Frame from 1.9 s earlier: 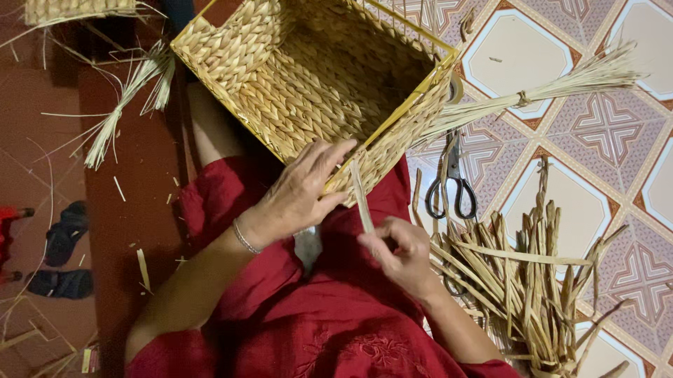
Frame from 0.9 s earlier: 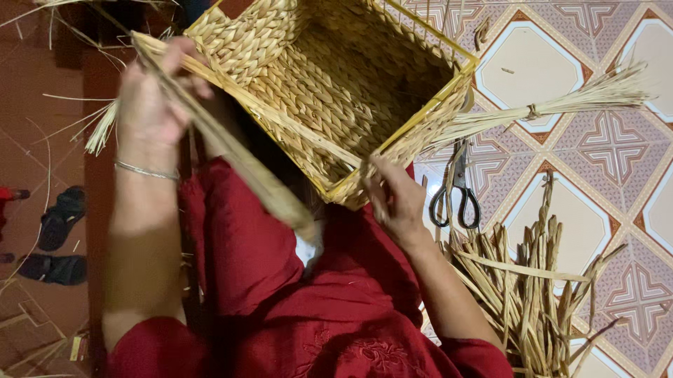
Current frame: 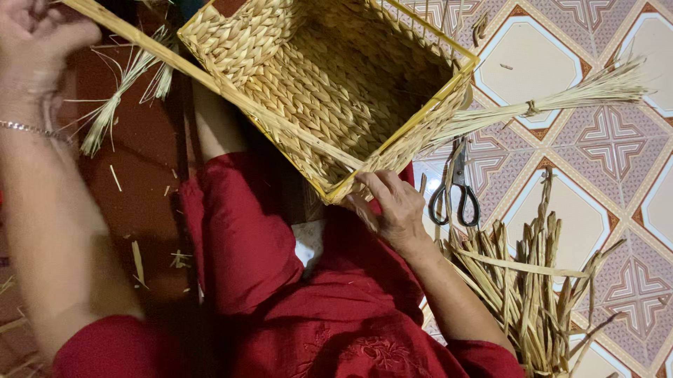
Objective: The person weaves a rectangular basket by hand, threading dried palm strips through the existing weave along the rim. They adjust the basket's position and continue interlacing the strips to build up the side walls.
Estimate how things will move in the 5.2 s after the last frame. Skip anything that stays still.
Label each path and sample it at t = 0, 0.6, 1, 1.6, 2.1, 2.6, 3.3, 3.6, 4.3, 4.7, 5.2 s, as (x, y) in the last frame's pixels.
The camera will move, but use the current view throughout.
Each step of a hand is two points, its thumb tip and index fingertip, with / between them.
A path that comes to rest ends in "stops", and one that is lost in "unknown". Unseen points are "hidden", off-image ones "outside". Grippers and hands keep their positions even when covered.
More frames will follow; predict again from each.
long flat dried palm strip: (184, 66) (160, 77) (272, 230) (275, 245) (267, 235) (267, 239) (247, 211) (255, 214) (312, 218) (431, 253) (440, 269)
left hand: (69, 18)/outside (144, 42)/(186, 75) (332, 178)/(327, 167) (339, 179)/(340, 169) (349, 177)/(347, 169) (350, 178)/(350, 168) (348, 164)/(353, 167) (346, 163)/(351, 167) (357, 183)/(357, 163) (355, 185)/(356, 161) (341, 187)/(339, 176)
right hand: (349, 196)/(361, 173) (347, 202)/(354, 177) (351, 201)/(357, 180) (356, 198)/(358, 181) (356, 198)/(360, 178) (356, 185)/(366, 178) (361, 189)/(368, 191) (366, 196)/(373, 198) (408, 231)/(415, 242) (487, 301)/(484, 307) (510, 339)/(523, 347)

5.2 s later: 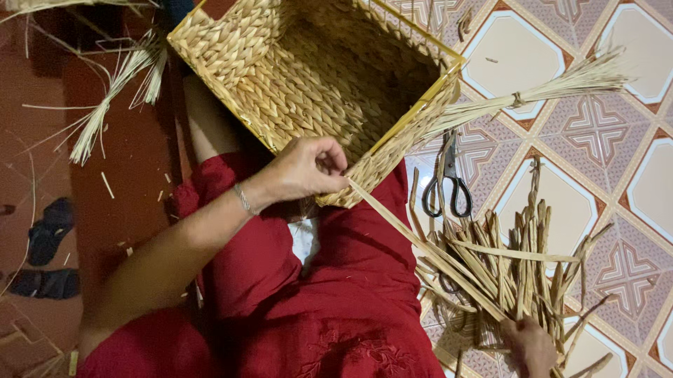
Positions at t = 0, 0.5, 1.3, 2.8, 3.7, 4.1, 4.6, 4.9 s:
rectangular woven basket: (317, 79) (325, 86) (320, 83) (326, 76) (352, 49) (354, 47) (356, 49) (355, 53)
long flat dried palm strip: (436, 257) (407, 248) (365, 218) (241, 71) (263, 41) (243, 38) (374, 128) (380, 176)
left hand: (340, 181)/(338, 171) (344, 186)/(343, 177) (342, 183)/(342, 181) outside outside outside (369, 88)/(367, 97) (394, 138)/(389, 125)
right hand: (505, 319)/(518, 326) (403, 227)/(396, 209) (363, 222)/(368, 232) (364, 170)/(380, 151) (407, 149)/(415, 131) (417, 150)/(415, 132) (408, 150)/(415, 137) (408, 160)/(415, 144)

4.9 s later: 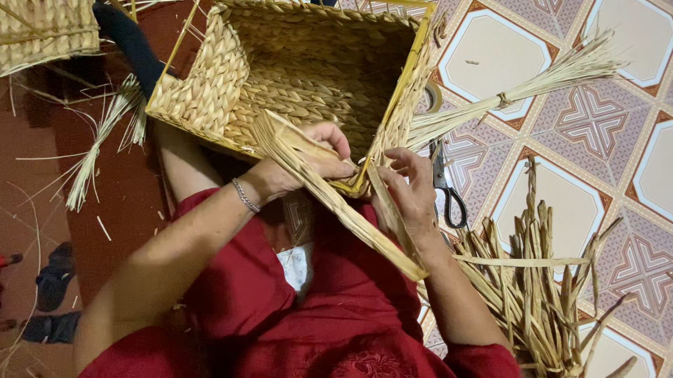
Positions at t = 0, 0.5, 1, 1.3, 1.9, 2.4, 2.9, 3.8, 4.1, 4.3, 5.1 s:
long flat dried palm strip: (342, 208) (379, 162) (378, 151) (368, 151) (377, 168) (387, 189) (454, 252) (389, 209) (385, 210) (387, 212) (321, 209)
left hand: (351, 169)/(346, 155) (356, 172)/(359, 163) (359, 172)/(357, 162) (355, 172)/(358, 162) (358, 167)/(361, 156) (362, 173)/(362, 153) (361, 176)/(359, 155) (364, 182)/(356, 187) (363, 187)/(356, 186) (363, 184)/(358, 183) (319, 168)/(325, 161)
right hand: (376, 185)/(378, 170) (369, 182)/(376, 166) (367, 181)/(380, 163) (365, 184)/(379, 166) (388, 192)/(395, 191) (490, 263)/(492, 264) (530, 323)/(539, 330) (378, 206)/(383, 214) (381, 212)/(390, 228) (385, 216)/(390, 227) (377, 179)/(372, 150)

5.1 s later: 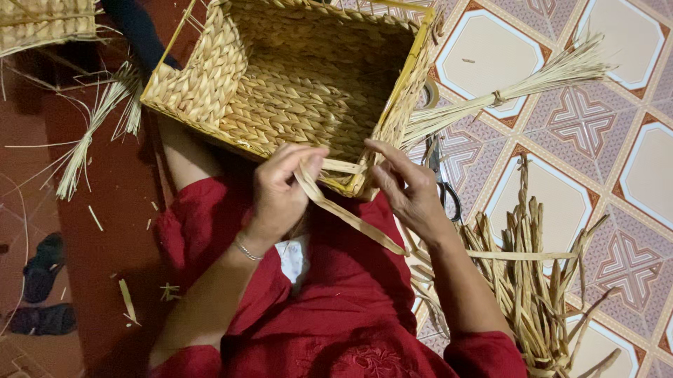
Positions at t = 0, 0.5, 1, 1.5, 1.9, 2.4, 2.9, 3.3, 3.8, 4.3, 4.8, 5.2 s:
long flat dried palm strip: (321, 200) (258, 165) (193, 119) (162, 105) (182, 121) (157, 124) (348, 195) (365, 178) (374, 172) (349, 196) (360, 187) (385, 183)
left hand: (320, 160)/(325, 153) (261, 136)/(275, 138) (205, 108)/(220, 112) (83, 75)/(66, 68) (81, 103)/(50, 70) (68, 86)/(122, 99) (342, 162)/(335, 152) (351, 169)/(342, 156) (352, 173)/(345, 161) (353, 170)/(352, 156) (357, 165)/(357, 162) (358, 174)/(355, 163)
right hand: (374, 172)/(369, 143) (362, 160)/(358, 154) (361, 157)/(357, 160) (367, 169)/(367, 137) (364, 174)/(377, 164) (364, 171)/(375, 168) (365, 174)/(377, 169) (366, 173)/(378, 165) (366, 174)/(378, 165) (371, 183)/(373, 170) (384, 186)/(387, 185) (479, 227)/(483, 227)

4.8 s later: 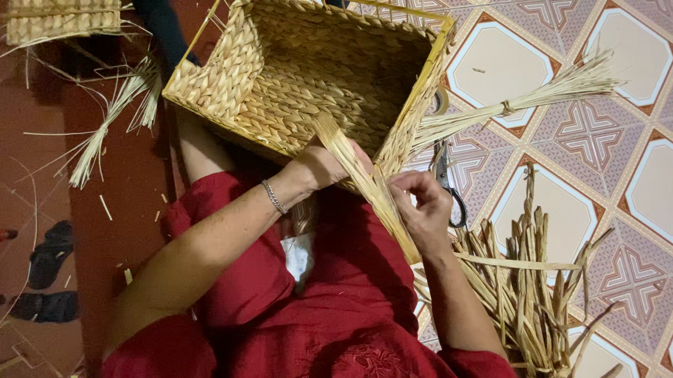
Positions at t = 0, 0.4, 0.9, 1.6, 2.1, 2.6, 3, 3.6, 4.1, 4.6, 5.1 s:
long flat dried palm strip: (370, 189) (394, 187) (442, 249) (387, 193) (382, 205) (379, 204) (378, 210) (409, 225) (402, 228) (376, 193) (381, 209)
left hand: (368, 167)/(368, 164) (370, 176)/(367, 165) (366, 176)/(367, 168) (378, 168)/(369, 171) (376, 173)/(366, 167) (375, 162)/(366, 165) (369, 183)/(363, 172) (370, 166)/(361, 170) (371, 163)/(363, 169) (365, 183)/(361, 174) (367, 184)/(364, 166)
right hand: (394, 189)/(397, 188) (486, 235)/(490, 235) (505, 301)/(515, 310) (382, 196)/(385, 193) (382, 208)/(390, 216) (378, 211)/(385, 223) (383, 219)/(390, 229) (389, 138)/(397, 131) (384, 141)/(393, 137) (382, 198)/(384, 201) (386, 217)/(390, 225)

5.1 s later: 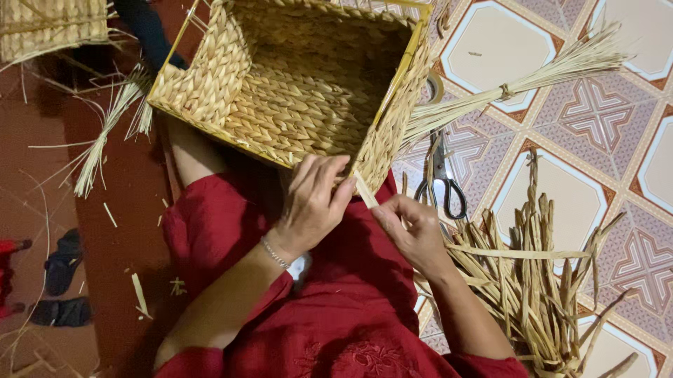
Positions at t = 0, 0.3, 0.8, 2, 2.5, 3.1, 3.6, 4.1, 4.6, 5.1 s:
long flat dried palm strip: (372, 204) (344, 216) (224, 168) (200, 153) (312, 196) (329, 201) (349, 181) (359, 179) (360, 172) (381, 183)
left hand: (353, 179)/(348, 161) (358, 191)/(347, 170) (228, 152)/(243, 154) (74, 124)/(84, 129) (310, 172)/(304, 157) (333, 162)/(337, 153) (348, 170)/(346, 160) (350, 167)/(345, 161) (348, 168)/(354, 153) (342, 165)/(345, 156)
right hand: (377, 212)/(382, 219) (355, 239)/(353, 230) (356, 169)/(351, 160) (352, 191)/(356, 176) (354, 189)/(360, 173) (356, 190)/(365, 167) (358, 196)/(364, 169) (361, 186)/(363, 170) (364, 184)/(365, 168) (443, 204)/(440, 206)

